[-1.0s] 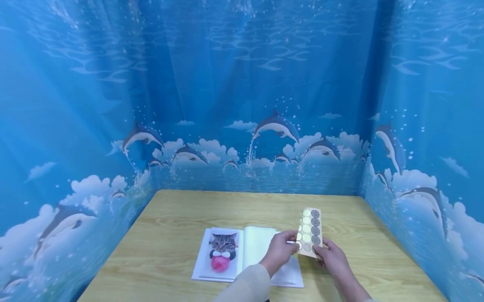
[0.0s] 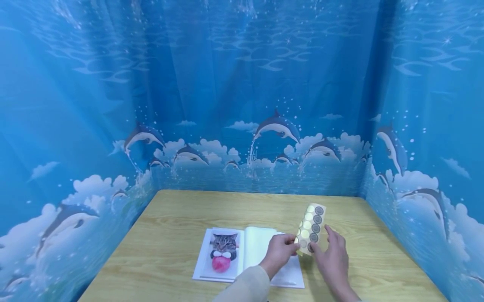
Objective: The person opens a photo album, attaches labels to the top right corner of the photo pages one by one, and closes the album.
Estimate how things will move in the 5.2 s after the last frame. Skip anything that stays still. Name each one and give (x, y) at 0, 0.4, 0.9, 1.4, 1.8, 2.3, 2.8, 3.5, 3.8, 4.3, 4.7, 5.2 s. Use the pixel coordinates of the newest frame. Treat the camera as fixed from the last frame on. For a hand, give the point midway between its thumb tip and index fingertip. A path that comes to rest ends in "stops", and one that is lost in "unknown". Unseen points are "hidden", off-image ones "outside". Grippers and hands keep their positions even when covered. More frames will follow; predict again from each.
yellow sheet of round stickers: (311, 228) (309, 225) (309, 227) (301, 223) (300, 223) (297, 223) (295, 225) (297, 223) (298, 225) (297, 227) (299, 241) (305, 244)
left hand: (299, 243) (297, 241) (298, 243) (297, 245) (297, 244) (295, 243) (297, 243) (297, 243) (296, 243) (294, 246) (299, 253) (291, 248)
right hand: (315, 235) (302, 243) (301, 242) (300, 243) (297, 244) (297, 245) (298, 246) (301, 245) (303, 245) (310, 241) (312, 237) (305, 238)

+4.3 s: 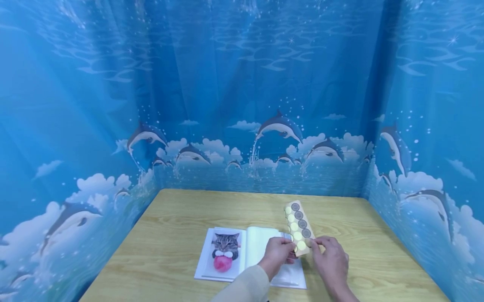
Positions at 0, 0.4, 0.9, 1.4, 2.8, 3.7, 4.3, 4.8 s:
yellow sheet of round stickers: (299, 227) (302, 241) (311, 246) stops
small round gold sticker: (309, 242) (311, 239) (306, 238) (291, 238) (250, 231) (240, 229) (239, 235) hidden
left hand: (296, 246) (301, 254) (293, 249) (272, 245) (223, 259) (222, 266) stops
right hand: (312, 242) (314, 238) (308, 238) (293, 238) (252, 233) (241, 229) (239, 236) (234, 243)

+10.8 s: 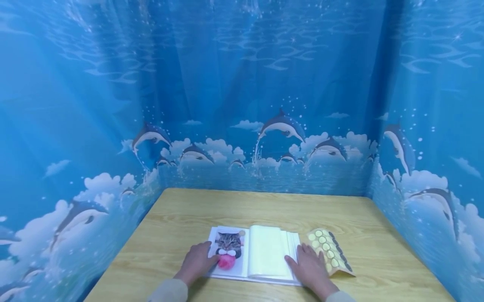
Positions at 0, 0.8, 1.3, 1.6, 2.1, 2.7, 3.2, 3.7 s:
white photo album: (250, 253) (250, 253) (250, 253) (249, 253) (250, 251) (256, 251) (265, 253) hidden
left hand: (214, 250) (210, 244) (206, 242) (208, 241) (213, 237) (237, 227) (257, 234) unknown

